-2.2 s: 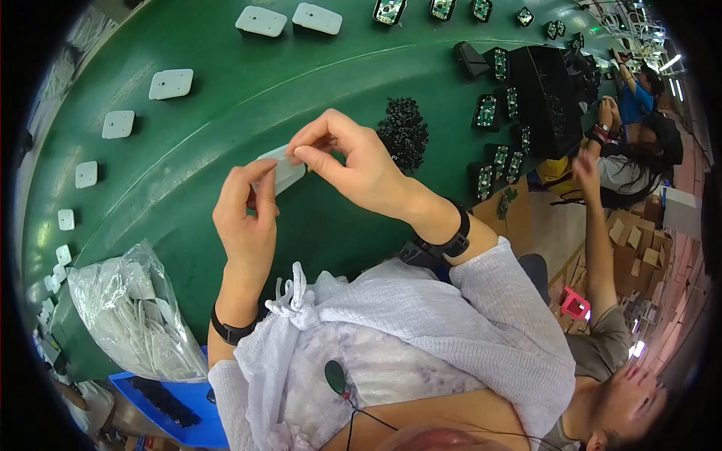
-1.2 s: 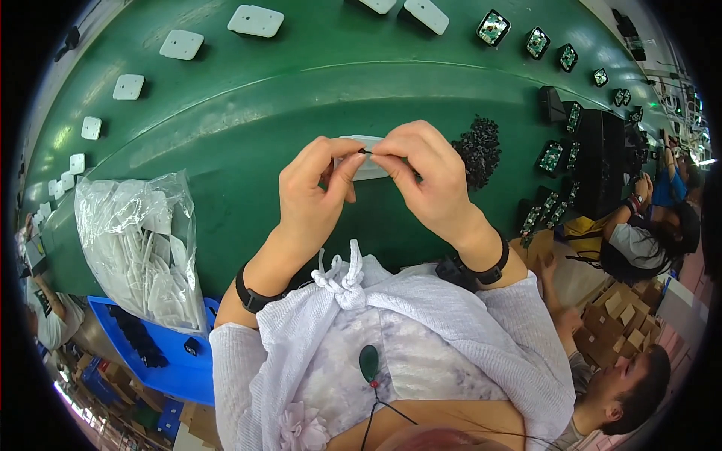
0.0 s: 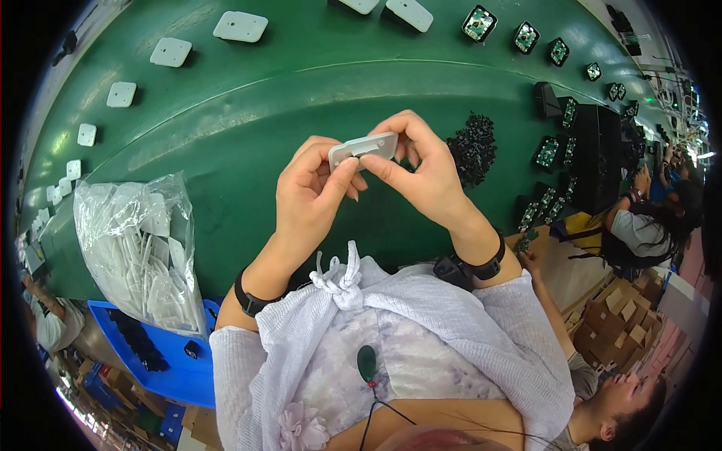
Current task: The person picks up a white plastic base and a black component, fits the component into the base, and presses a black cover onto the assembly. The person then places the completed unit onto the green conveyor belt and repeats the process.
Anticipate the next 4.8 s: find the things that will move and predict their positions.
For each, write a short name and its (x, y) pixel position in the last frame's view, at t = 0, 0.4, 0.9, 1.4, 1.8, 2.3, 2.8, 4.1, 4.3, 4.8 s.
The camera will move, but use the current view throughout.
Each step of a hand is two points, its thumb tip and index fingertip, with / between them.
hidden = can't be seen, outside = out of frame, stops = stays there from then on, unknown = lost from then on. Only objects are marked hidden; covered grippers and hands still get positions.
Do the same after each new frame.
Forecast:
white plastic base: (363, 150) (361, 143) (334, 120) (346, 132) (354, 132) (364, 133) (388, 104) (432, 18) stops
white plastic base: hidden hidden hidden hidden hidden hidden hidden (158, 219) (266, 188) (344, 170)
black cover with circuit board: (478, 23) (478, 23) (458, 28) (380, 109) (348, 133) (358, 117) (376, 72) (417, 21) stops
small black component: (359, 158) (345, 144) (330, 118) (355, 128) hidden hidden hidden hidden hidden hidden
left hand: (350, 161)/(353, 158) (323, 137)/(332, 122) (324, 130)/(318, 84) (319, 144)/(327, 100) (306, 148)/(336, 116) (344, 139)/(337, 100) (365, 139)/(360, 120) (152, 231)/(146, 220) (244, 192)/(249, 184) (332, 169)/(340, 155)
right hand: (366, 160)/(379, 142) (392, 118)/(402, 105) (455, 26)/(465, 16) (397, 125)/(393, 97) (363, 145)/(351, 122) (368, 115)/(360, 87) (391, 93)/(392, 55) (421, 163)/(423, 147) (412, 174)/(416, 162) (405, 160)/(406, 149)

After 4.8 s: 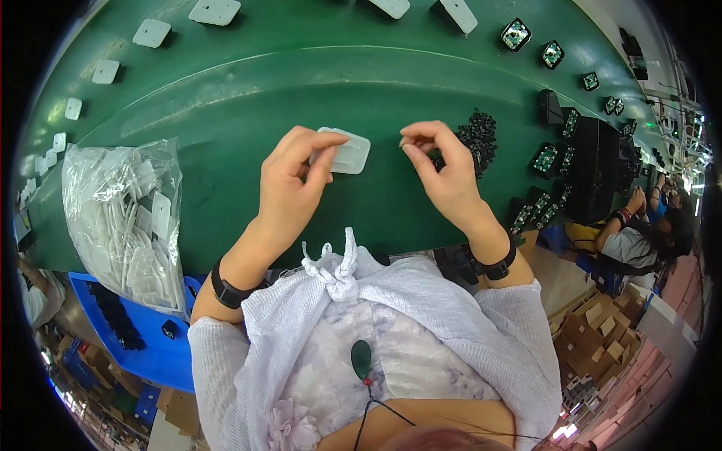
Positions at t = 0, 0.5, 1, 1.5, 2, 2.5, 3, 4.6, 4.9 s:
white plastic base: (344, 151) (353, 138) (348, 148) (347, 125) (347, 126) (380, 127) (341, 103) hidden (369, 122)
black cover with circuit board: (516, 34) (516, 34) (516, 34) (516, 34) (516, 34) (516, 34) (501, 28) (368, 110) (358, 95)
small black component: (403, 145) (366, 137) (356, 138) (345, 139) (344, 139) (354, 138) (326, 105) hidden hidden
left hand: (333, 150)/(342, 136) (363, 141)/(366, 128) (347, 140)/(350, 135) (340, 146)/(343, 133) (341, 145)/(342, 139) (343, 143)/(352, 128) (326, 93)/(333, 77) (339, 130)/(352, 93) (358, 131)/(354, 123)
right hand: (407, 149)/(409, 138) (373, 132)/(375, 110) (366, 143)/(370, 133) (361, 145)/(365, 138) (355, 146)/(363, 137) (367, 140)/(382, 129) (488, 18)/(511, 18) (376, 122)/(370, 89) (373, 122)/(372, 78)

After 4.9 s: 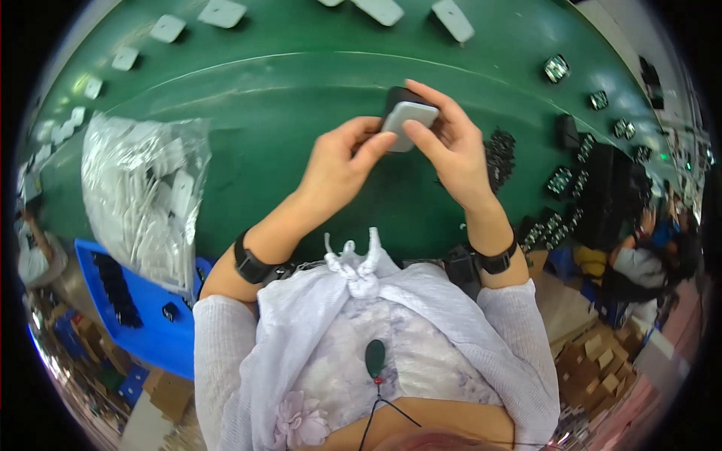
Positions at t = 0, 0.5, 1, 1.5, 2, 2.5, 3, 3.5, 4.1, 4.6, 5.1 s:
white plastic base: (408, 124) (504, 77) (519, 53) (499, 47) stops
white plastic base: hidden (191, 180) (178, 182) (338, 151) (388, 168) (388, 159) (392, 144) (391, 147) (389, 162) (342, 129) (368, 121)
black cover with circuit board: (400, 98) (494, 56) (504, 49) (485, 49) stops
black cover with circuit board: (556, 69) (556, 69) (556, 69) (556, 69) (556, 69) (556, 69) (556, 69) (556, 69) (556, 69) (538, 62) (494, 74)
small black component: hidden hidden hidden (429, 162) (389, 162) (391, 151) (384, 154) hidden hidden (341, 121) (367, 116)
left hand: (391, 135)/(386, 127) (185, 184)/(177, 174) (179, 184)/(175, 161) (324, 149)/(328, 137) (381, 162)/(389, 152) (380, 159)/(386, 145) (378, 156)/(382, 148) (380, 159)/(381, 151) (375, 162)/(379, 158) (335, 97)/(342, 97) (365, 147)/(364, 95)
right hand: (407, 128)/(409, 87) (510, 74)/(509, 51) (524, 49)/(522, 35) (440, 162)/(440, 154) (400, 165)/(404, 155) (400, 159)/(405, 156) (394, 159)/(402, 159) (387, 158)/(396, 159) (391, 164)/(406, 156) (538, 57)/(563, 58) (492, 82)/(497, 58)

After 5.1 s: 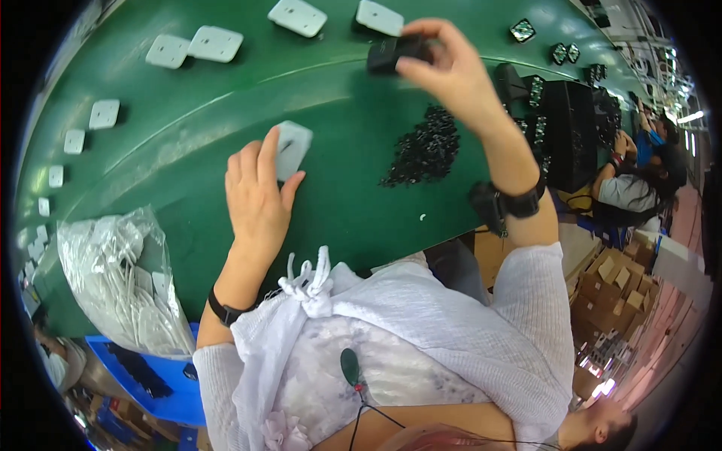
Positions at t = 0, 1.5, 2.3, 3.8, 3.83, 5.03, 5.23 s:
white plastic base: (290, 149) hidden (373, 80) (394, 4) stops
white plastic base: hidden hidden hidden (155, 251) (167, 248) (312, 156) (313, 154)
black cover with circuit board: (398, 55) (304, 147) (371, 52) (382, 13) stops
left hand: (297, 174)/(274, 127) (291, 168)/(284, 133) (257, 200)/(239, 192) (145, 253)/(131, 241) (156, 252)/(141, 239) (304, 174)/(299, 150) (302, 178)/(300, 159)
right hand: (401, 63)/(401, 34) (310, 147)/(298, 117) (383, 72)/(382, 37) (425, 107)/(426, 99) (424, 106)/(425, 99) (325, 166)/(326, 161) (324, 166)/(327, 162)

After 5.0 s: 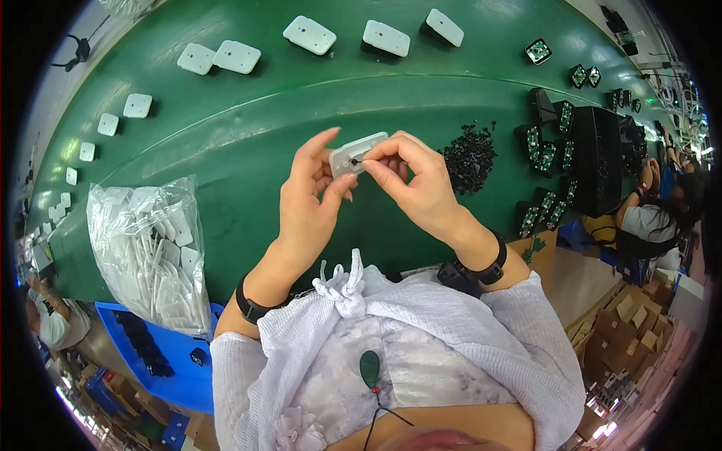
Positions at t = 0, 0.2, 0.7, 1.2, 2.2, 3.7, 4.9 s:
white plastic base: (359, 154) (360, 154) (360, 160) (346, 156) (347, 153) (359, 147) (447, 35)
black cover with circuit board: (538, 51) (538, 51) (538, 51) (538, 51) (375, 135) (355, 118) (435, 42)
small black component: (355, 161) (353, 162) (344, 157) (336, 153) hidden hidden hidden
left hand: (349, 171)/(347, 148) (347, 175)/(346, 158) (349, 176)/(342, 173) (316, 147)/(327, 134) (314, 167)/(322, 129) (354, 168)/(350, 159) (151, 243)/(144, 242)
right hand: (369, 166)/(371, 161) (368, 166)/(372, 163) (359, 173)/(372, 162) (424, 152)/(439, 124) (395, 147)/(379, 120) (355, 155)/(355, 117) (477, 41)/(477, 27)

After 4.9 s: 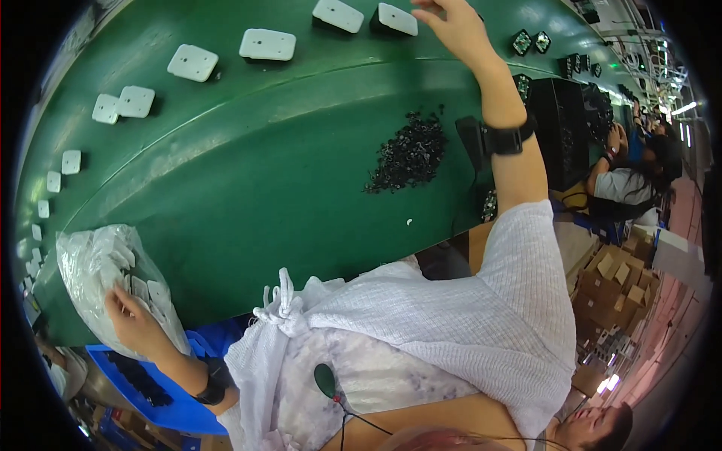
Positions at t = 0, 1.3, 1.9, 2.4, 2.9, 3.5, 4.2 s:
white plastic base: hidden (302, 180) (298, 166) (297, 184) (294, 184) (233, 177) (259, 171)
black cover with circuit board: (498, 82) (498, 82) (498, 82) (498, 82) (498, 82) (462, 63) (344, 101)
small black component: hidden hidden (292, 178) (295, 193) (286, 186) (230, 173) (259, 171)
left hand: (120, 280)/(114, 279) (296, 182)/(303, 166) (289, 185)/(289, 178) (286, 193)/(284, 189) (269, 188)/(279, 172) (217, 158)/(213, 148) (254, 189)/(247, 152)
right hand: (421, 20)/(422, 6) (311, 171)/(313, 161) (306, 174)/(310, 174) (308, 186)/(320, 161) (301, 189)/(314, 172) (447, 74)/(465, 48) (357, 116)/(350, 89)

